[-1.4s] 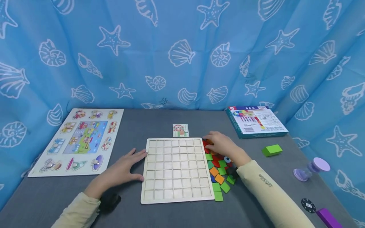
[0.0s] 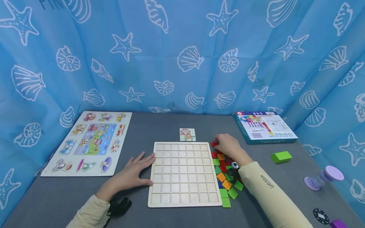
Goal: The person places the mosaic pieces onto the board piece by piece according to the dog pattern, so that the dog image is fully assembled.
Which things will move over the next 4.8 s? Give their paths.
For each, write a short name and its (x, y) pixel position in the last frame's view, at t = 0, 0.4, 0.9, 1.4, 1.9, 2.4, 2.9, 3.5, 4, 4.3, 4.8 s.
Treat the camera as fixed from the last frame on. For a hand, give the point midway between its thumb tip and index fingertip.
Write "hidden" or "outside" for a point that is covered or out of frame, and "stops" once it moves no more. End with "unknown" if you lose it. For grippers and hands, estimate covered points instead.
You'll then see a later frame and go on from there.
red quarter-circle tile: (214, 144) (214, 145) (212, 141) (177, 143) (168, 145) stops
orange square tile: (223, 148) (223, 148) (223, 148) (223, 148) (223, 148) (223, 148) (224, 148) (225, 148) (224, 146) (212, 140) (177, 144)
right hand: (217, 146) (217, 145) (215, 143) (182, 145) (173, 147) (177, 145) (221, 142) (229, 148) (226, 147) (213, 143) (179, 146)

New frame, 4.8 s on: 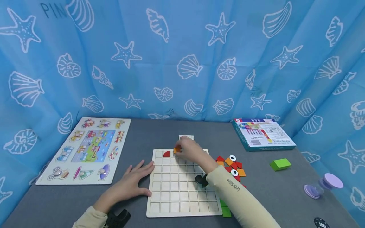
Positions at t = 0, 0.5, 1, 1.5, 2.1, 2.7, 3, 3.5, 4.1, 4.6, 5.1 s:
red quarter-circle tile: hidden hidden hidden (219, 159) (220, 157) (220, 154) (217, 153) (198, 150) (181, 152) stops
right hand: (179, 152) (176, 155) (192, 148) (223, 158) (223, 156) (222, 156) (219, 155) (200, 152) (185, 155) (191, 149) (214, 159)

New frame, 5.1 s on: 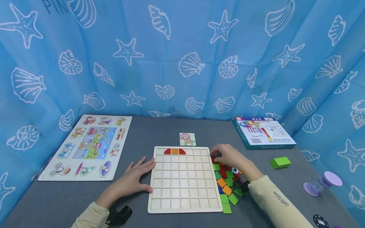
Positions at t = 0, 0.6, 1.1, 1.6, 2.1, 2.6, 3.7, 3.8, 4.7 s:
red quarter-circle tile: (214, 160) (214, 160) (215, 158) (214, 155) (212, 146) (179, 148) (160, 157) stops
right hand: (215, 157) (215, 157) (218, 158) (216, 156) (214, 150) (180, 152) (174, 155) (184, 155) (219, 166)

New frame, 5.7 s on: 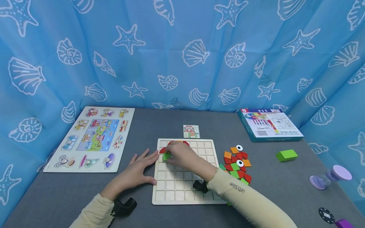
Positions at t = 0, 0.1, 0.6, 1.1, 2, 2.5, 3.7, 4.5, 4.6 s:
red quarter-circle tile: (228, 161) (228, 161) (228, 161) (228, 161) (228, 160) (228, 156) (169, 163) (161, 165) (161, 165)
right hand: (170, 158) (169, 158) (166, 157) (208, 153) (230, 161) (230, 159) (171, 165) (164, 165) (168, 164)

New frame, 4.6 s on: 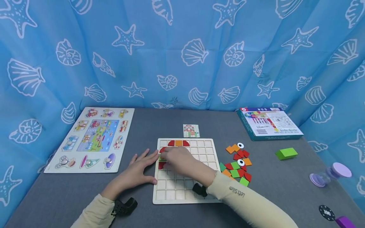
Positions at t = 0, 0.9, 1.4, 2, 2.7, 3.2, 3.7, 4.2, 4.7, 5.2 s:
round white eye tile: (241, 145) (241, 145) (238, 140) (184, 146) (171, 149) stops
right hand: (168, 163) (242, 145) (238, 142) (185, 148) (173, 150) (211, 145) (249, 153) (250, 168) stops

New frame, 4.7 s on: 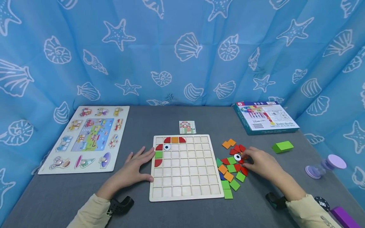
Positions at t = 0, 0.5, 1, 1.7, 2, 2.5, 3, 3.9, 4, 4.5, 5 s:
red triangle tile: hidden hidden (236, 153) (175, 147) stops
round white eye tile: (237, 157) (237, 157) (237, 157) (237, 157) (237, 157) (237, 157) (237, 157) (236, 156) (233, 153) (191, 144) (182, 145)
right hand: (246, 163) (245, 163) (235, 156) (180, 147) (178, 148) (181, 146) (219, 149) (236, 158) (234, 156) (193, 148) (183, 149)

